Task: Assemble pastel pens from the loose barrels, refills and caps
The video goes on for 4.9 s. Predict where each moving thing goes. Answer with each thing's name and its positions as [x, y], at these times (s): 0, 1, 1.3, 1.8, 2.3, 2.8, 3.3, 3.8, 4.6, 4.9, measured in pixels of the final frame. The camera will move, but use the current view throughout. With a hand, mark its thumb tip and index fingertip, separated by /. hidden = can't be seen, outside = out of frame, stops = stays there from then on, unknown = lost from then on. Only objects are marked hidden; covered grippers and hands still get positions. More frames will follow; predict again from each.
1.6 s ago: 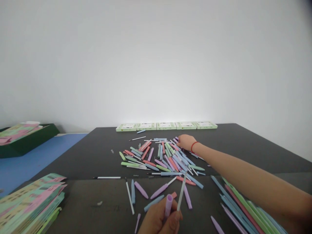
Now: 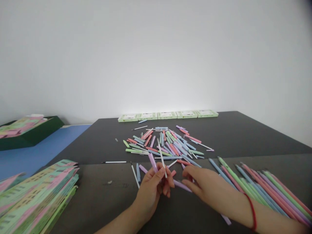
purple pen barrel: [154, 164] [181, 194] [181, 197] [182, 198] [178, 197] [179, 200] [180, 203] [178, 201] [167, 185] [168, 188]
white pen refill: [162, 159] [198, 183] [197, 189] [194, 187] [192, 190] [189, 163] hidden hidden [157, 159] [157, 159]
white refill with black tip: [159, 158] [159, 158] [159, 158] [159, 158] [159, 158] [159, 158] hidden hidden [182, 171] [177, 174]
left hand: [166, 168]/[169, 176] [187, 199]/[189, 201] [188, 202]/[189, 204] [189, 203]/[190, 206] [189, 199]/[187, 205] [188, 202]/[184, 213] [191, 207]/[186, 214] [189, 204]/[185, 212] [177, 185]/[179, 189] [178, 186]/[181, 192]
right hand: [185, 181]/[186, 182] [189, 187]/[183, 193] [187, 192]/[182, 187] [186, 191]/[191, 195] [186, 192]/[187, 197] [184, 147]/[185, 158] [158, 157]/[158, 155] [152, 155]/[154, 153] [191, 153]/[193, 158] [185, 159]/[187, 163]

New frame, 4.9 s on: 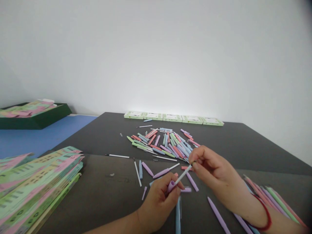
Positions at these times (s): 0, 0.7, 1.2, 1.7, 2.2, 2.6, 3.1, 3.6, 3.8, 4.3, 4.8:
white refill with black tip: [183, 175] [185, 176] [183, 175] [180, 171] [181, 170] [181, 171] [178, 172] [190, 165] [184, 170] [179, 179] [177, 184]
small metal spring: hidden [147, 157] [165, 152] [196, 142] [190, 152] [187, 157] [183, 159] [201, 147] [194, 156] hidden hidden
right hand: [193, 162]/[194, 166] [156, 157]/[154, 159] [140, 158]/[141, 154] [196, 141]/[198, 147] [191, 150]/[192, 152] [188, 151]/[187, 147] [182, 161]/[179, 153] [189, 161]/[184, 166] [184, 168]/[182, 176] [183, 177]/[180, 176] [182, 180]/[181, 186]

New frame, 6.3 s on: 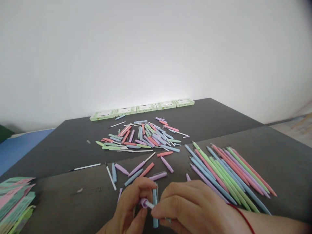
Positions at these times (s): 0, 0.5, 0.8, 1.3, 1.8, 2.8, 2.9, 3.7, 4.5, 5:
purple pen barrel: [144, 203] [146, 201] [147, 204] [150, 198] [147, 209] [142, 204] [138, 204] [141, 155] [155, 143] [164, 144]
white refill with black tip: [151, 206] [152, 209] [152, 211] [157, 189] [160, 175] [160, 173] [160, 172] [163, 156] [177, 138] [189, 129]
left hand: [146, 209]/[154, 188] [151, 208]/[157, 182] [153, 216]/[157, 184] [153, 201]/[160, 189] [162, 185]/[162, 187] [157, 177]/[158, 192] [157, 177]/[156, 204] [127, 151]/[138, 148] [148, 141]/[152, 141] [162, 149]/[161, 146]

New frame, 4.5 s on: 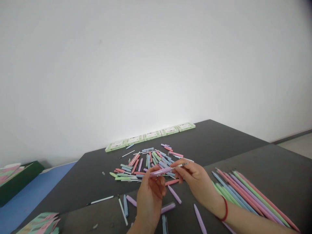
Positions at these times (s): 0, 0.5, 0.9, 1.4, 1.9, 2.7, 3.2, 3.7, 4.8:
purple pen barrel: [161, 172] [168, 172] [168, 173] [176, 187] [172, 191] outside outside outside outside
white refill with black tip: [178, 166] [185, 157] [186, 159] [178, 166] [173, 174] [153, 207] [159, 217] [162, 216] [163, 216]
purple tapered pen front section: [200, 219] [200, 219] [200, 219] [200, 219] [200, 219] [194, 213] [169, 180] [166, 188] [162, 195]
small metal spring: hidden [190, 153] [192, 154] hidden hidden [155, 195] [160, 202] [164, 202] hidden
left hand: [155, 170]/[158, 169] [167, 177]/[166, 174] [169, 178]/[168, 179] [180, 191]/[182, 188] [173, 179]/[176, 191] [153, 214]/[156, 232] [157, 224]/outside [160, 225]/outside [161, 220]/outside
right hand: [175, 167]/[171, 168] [182, 157]/[178, 160] [180, 161]/[179, 165] [174, 169]/[176, 177] [171, 178]/[177, 190] [197, 214]/[202, 219] [171, 175]/[175, 180] [168, 179]/[171, 194] [162, 192]/[168, 203]

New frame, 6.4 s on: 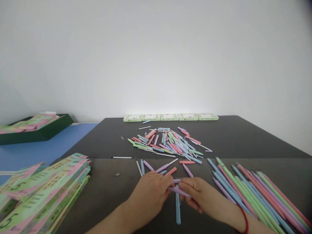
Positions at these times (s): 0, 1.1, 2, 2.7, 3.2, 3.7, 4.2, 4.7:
purple pen barrel: [171, 189] [169, 163] [149, 174] [189, 184] [221, 192] [220, 178] stops
purple tapered pen front section: [184, 193] [178, 188] [163, 190] [202, 208] hidden hidden hidden hidden
left hand: [168, 188]/[172, 191] [152, 154]/[164, 152] [139, 152]/[140, 175] [158, 161]/[165, 160] [154, 161]/[159, 160] [157, 165]/[161, 165] [149, 161]/[154, 163] [167, 178]/[170, 174]
right hand: [178, 186]/[183, 197] [173, 182]/[171, 191] [172, 183]/[168, 191] [194, 201]/[201, 215] [229, 201]/[239, 208] [222, 179]/[217, 177] [176, 175]/[172, 175] [173, 181]/[174, 186]

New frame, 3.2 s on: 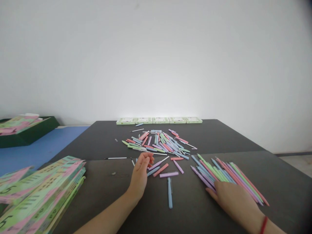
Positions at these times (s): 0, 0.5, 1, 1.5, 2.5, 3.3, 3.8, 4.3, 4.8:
purple pen barrel: [204, 180] [203, 169] [201, 169] [201, 169] hidden hidden hidden hidden hidden
coral pink pen barrel: [161, 170] [161, 170] [159, 170] [163, 166] [161, 168] [161, 163] [161, 161] [159, 167] [161, 164]
left hand: [149, 158]/[153, 157] [151, 161]/[155, 161] [145, 159]/[149, 161] [160, 171]/[163, 167] [162, 174]/[164, 184] [164, 173]/[167, 179] [164, 171]/[166, 174] [161, 171]/[163, 182] [164, 171]/[167, 180]
right hand: [209, 188]/[217, 192] [205, 171]/[201, 169] [168, 170]/[164, 171] [165, 174]/[166, 178] [170, 156]/[170, 158] [160, 164]/[154, 152] [167, 147]/[164, 147] [168, 144]/[168, 146] [174, 150]/[176, 152]

